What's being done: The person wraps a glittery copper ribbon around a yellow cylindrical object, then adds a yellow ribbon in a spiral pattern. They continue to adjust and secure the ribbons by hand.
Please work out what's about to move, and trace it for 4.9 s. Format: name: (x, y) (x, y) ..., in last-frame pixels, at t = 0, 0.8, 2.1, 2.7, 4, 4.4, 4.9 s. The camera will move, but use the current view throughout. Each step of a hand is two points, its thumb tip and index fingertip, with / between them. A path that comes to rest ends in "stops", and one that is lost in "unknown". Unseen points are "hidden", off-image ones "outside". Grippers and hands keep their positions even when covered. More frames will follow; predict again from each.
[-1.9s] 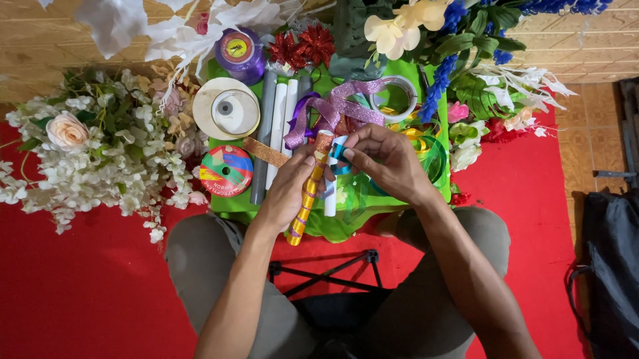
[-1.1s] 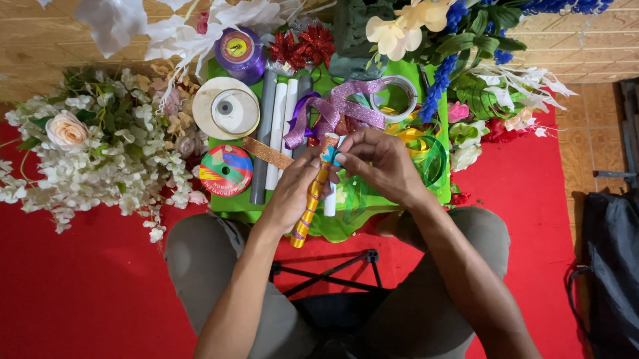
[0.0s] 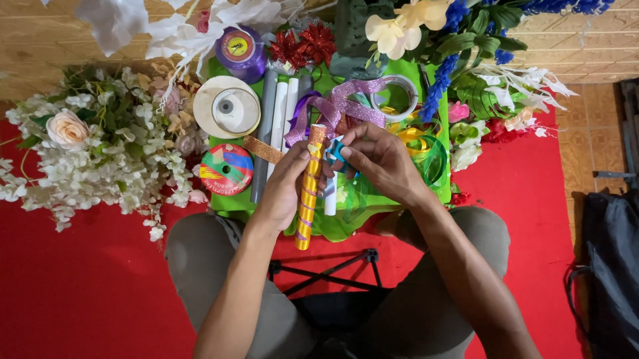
copper and pink glitter-wrapped tube: (310, 187) (302, 187) (308, 187) (309, 190) (292, 184) (293, 178) (313, 146)
yellow satin ribbon: (308, 201) (303, 202) (305, 200) (305, 203) (291, 197) (297, 195) (311, 150)
teal ribbon: (339, 155) (350, 177) (347, 194) (349, 190) (366, 134) (380, 126) (380, 126)
left hand: (306, 154)/(324, 147) (292, 151)/(306, 148) (312, 168)/(314, 146) (310, 168)/(317, 152) (288, 158)/(289, 138) (279, 147)/(271, 111) (269, 146)/(243, 120)
right hand: (342, 154)/(340, 143) (334, 159)/(337, 133) (338, 148)/(339, 152) (336, 145)/(339, 148) (386, 124)/(372, 109) (319, 181)/(306, 170) (332, 182)/(334, 161)

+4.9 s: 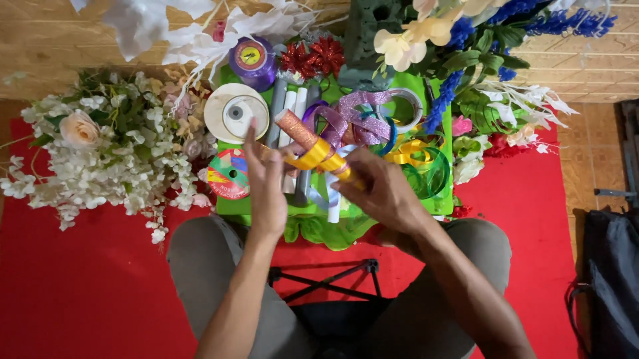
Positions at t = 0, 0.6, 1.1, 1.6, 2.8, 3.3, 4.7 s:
copper and pink glitter-wrapped tube: (321, 153) (330, 167) (342, 147) (381, 159) (378, 146) (378, 151) (375, 183)
yellow satin ribbon: (319, 157) (340, 171) (366, 142) (396, 154) (392, 140) (383, 149) (355, 222)
left hand: (280, 151)/(254, 125) (301, 166)/(296, 156) (288, 162)/(284, 155) (314, 184)/(310, 175) (315, 182)/(312, 172) (321, 184)/(315, 176) (322, 195)/(318, 186)
right hand: (339, 188)/(341, 168) (364, 174)/(358, 160) (382, 183)/(416, 106) (360, 180)/(350, 153) (344, 209)/(339, 206) (344, 214)/(343, 214) (386, 242)/(359, 202)

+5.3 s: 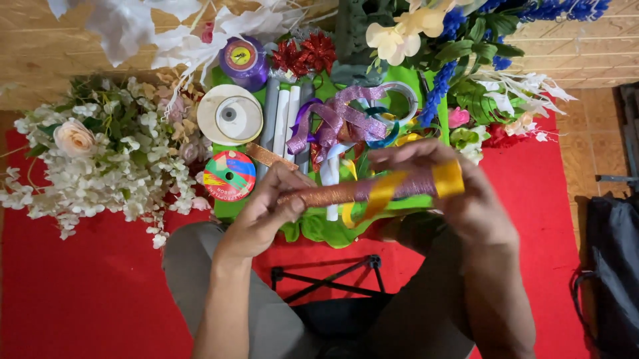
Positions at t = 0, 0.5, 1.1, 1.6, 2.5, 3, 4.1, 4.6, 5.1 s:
copper and pink glitter-wrapped tube: (369, 189) (361, 164) (344, 190) (332, 169) (319, 167) (321, 168) (329, 170) (332, 171) (336, 172)
yellow satin ribbon: (384, 191) (383, 160) (354, 200) (341, 184) (337, 180) (344, 177) (350, 187) (347, 171) (336, 193)
left hand: (301, 200)/(299, 195) (312, 191)/(309, 173) (326, 201)/(348, 181) (321, 186)/(334, 157) (318, 184)/(312, 150) (325, 185)/(333, 148) (331, 190)/(343, 157) (331, 184)/(332, 151) (332, 195)/(328, 166)
right hand: (457, 155)/(397, 160) (379, 161)/(374, 152) (338, 213)/(340, 214) (346, 208)/(342, 176) (344, 207)/(344, 211) (349, 189)/(346, 161) (350, 177)/(355, 179) (351, 183)/(351, 182) (358, 219)/(354, 216)

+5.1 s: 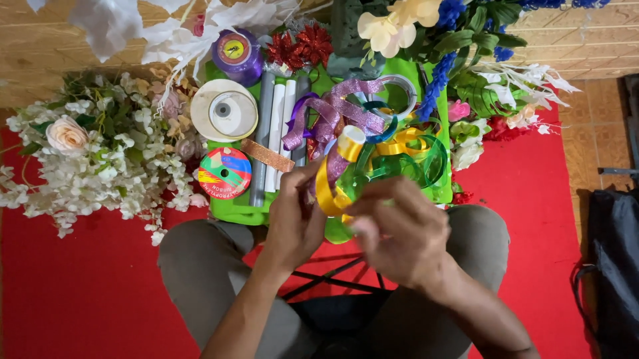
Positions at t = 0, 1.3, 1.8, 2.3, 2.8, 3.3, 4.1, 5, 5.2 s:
copper and pink glitter-wrapped tube: (330, 170) (347, 223) (348, 246) (355, 245) (357, 230) (352, 228) (349, 249) (347, 241) (339, 245)
yellow satin ribbon: (330, 191) (357, 214) (390, 179) (367, 177) (377, 183) (384, 187) (385, 202) (384, 202) (380, 202)
left hand: (327, 193)/(322, 164) (332, 249)/(340, 215) (324, 264)/(324, 245) (339, 269)/(334, 233) (336, 259)/(327, 228) (332, 255)/(338, 218) (327, 271)/(345, 232) (363, 279)/(348, 203) (360, 258)/(338, 224)
right hand: (353, 219)/(349, 215) (377, 178)/(383, 182) (445, 136)/(439, 141) (448, 323)/(395, 215) (402, 233)/(402, 200) (404, 222)/(412, 215) (410, 242)/(405, 205) (383, 254)/(383, 216) (363, 260)/(372, 225)

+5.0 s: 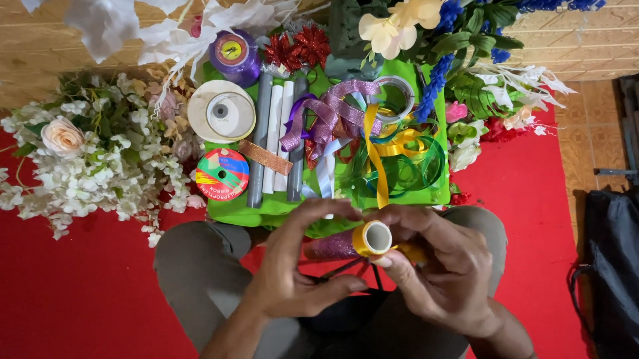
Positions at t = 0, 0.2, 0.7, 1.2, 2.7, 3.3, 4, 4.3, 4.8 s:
copper and pink glitter-wrapped tube: (345, 244) (338, 248) (332, 252) (338, 255) (337, 234) (330, 233) (321, 238) stops
yellow satin ribbon: (382, 204) (378, 205) (392, 210) (387, 203) (364, 215) (360, 215) (344, 216) (339, 222) (334, 224)
left hand: (362, 282)/(346, 206) (358, 261)/(337, 227) (336, 269)/(349, 228) (327, 266)/(351, 239) (328, 245)/(347, 226) (341, 255)/(322, 226) (326, 240)/(330, 210) (321, 237)/(333, 213) (316, 236)/(332, 214)
right hand: (382, 257)/(381, 219) (361, 263)/(370, 227) (371, 261)/(375, 253) (371, 261)/(362, 220) (355, 243)/(357, 219) (355, 240)/(360, 234) (351, 232)/(352, 230) stops

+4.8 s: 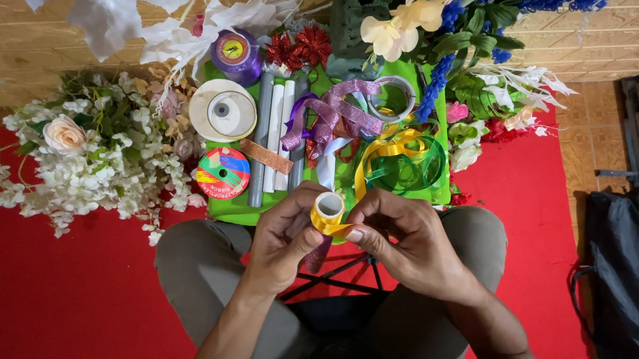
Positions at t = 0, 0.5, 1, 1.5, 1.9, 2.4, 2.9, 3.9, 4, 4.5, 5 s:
copper and pink glitter-wrapped tube: (319, 232) (319, 235) (321, 239) (346, 199) (338, 191) (342, 195) (338, 222) (340, 201) (338, 204) (336, 216) (348, 190)
yellow satin ribbon: (335, 221) (326, 220) (330, 225) (360, 184) (355, 183) (353, 185) (349, 193) (348, 181) (348, 182) (345, 186) (357, 171)
left hand: (317, 233)/(333, 212) (311, 234)/(313, 208) (309, 227)/(306, 215) (357, 223)/(339, 196) (344, 213)/(331, 199) (342, 220)/(331, 206) (329, 236)/(338, 213) (339, 220)/(333, 202) (336, 223)/(333, 204) (325, 231)/(332, 216) (354, 232)/(338, 193)
right hand: (350, 232)/(352, 232) (344, 229)/(348, 229) (340, 241)/(324, 217) (364, 199)/(356, 193) (366, 200)/(374, 203) (368, 196)/(368, 196) (356, 206)/(350, 197) (362, 192)/(360, 195) (361, 192)/(359, 197) (348, 207)/(350, 197) (355, 194)/(346, 186)

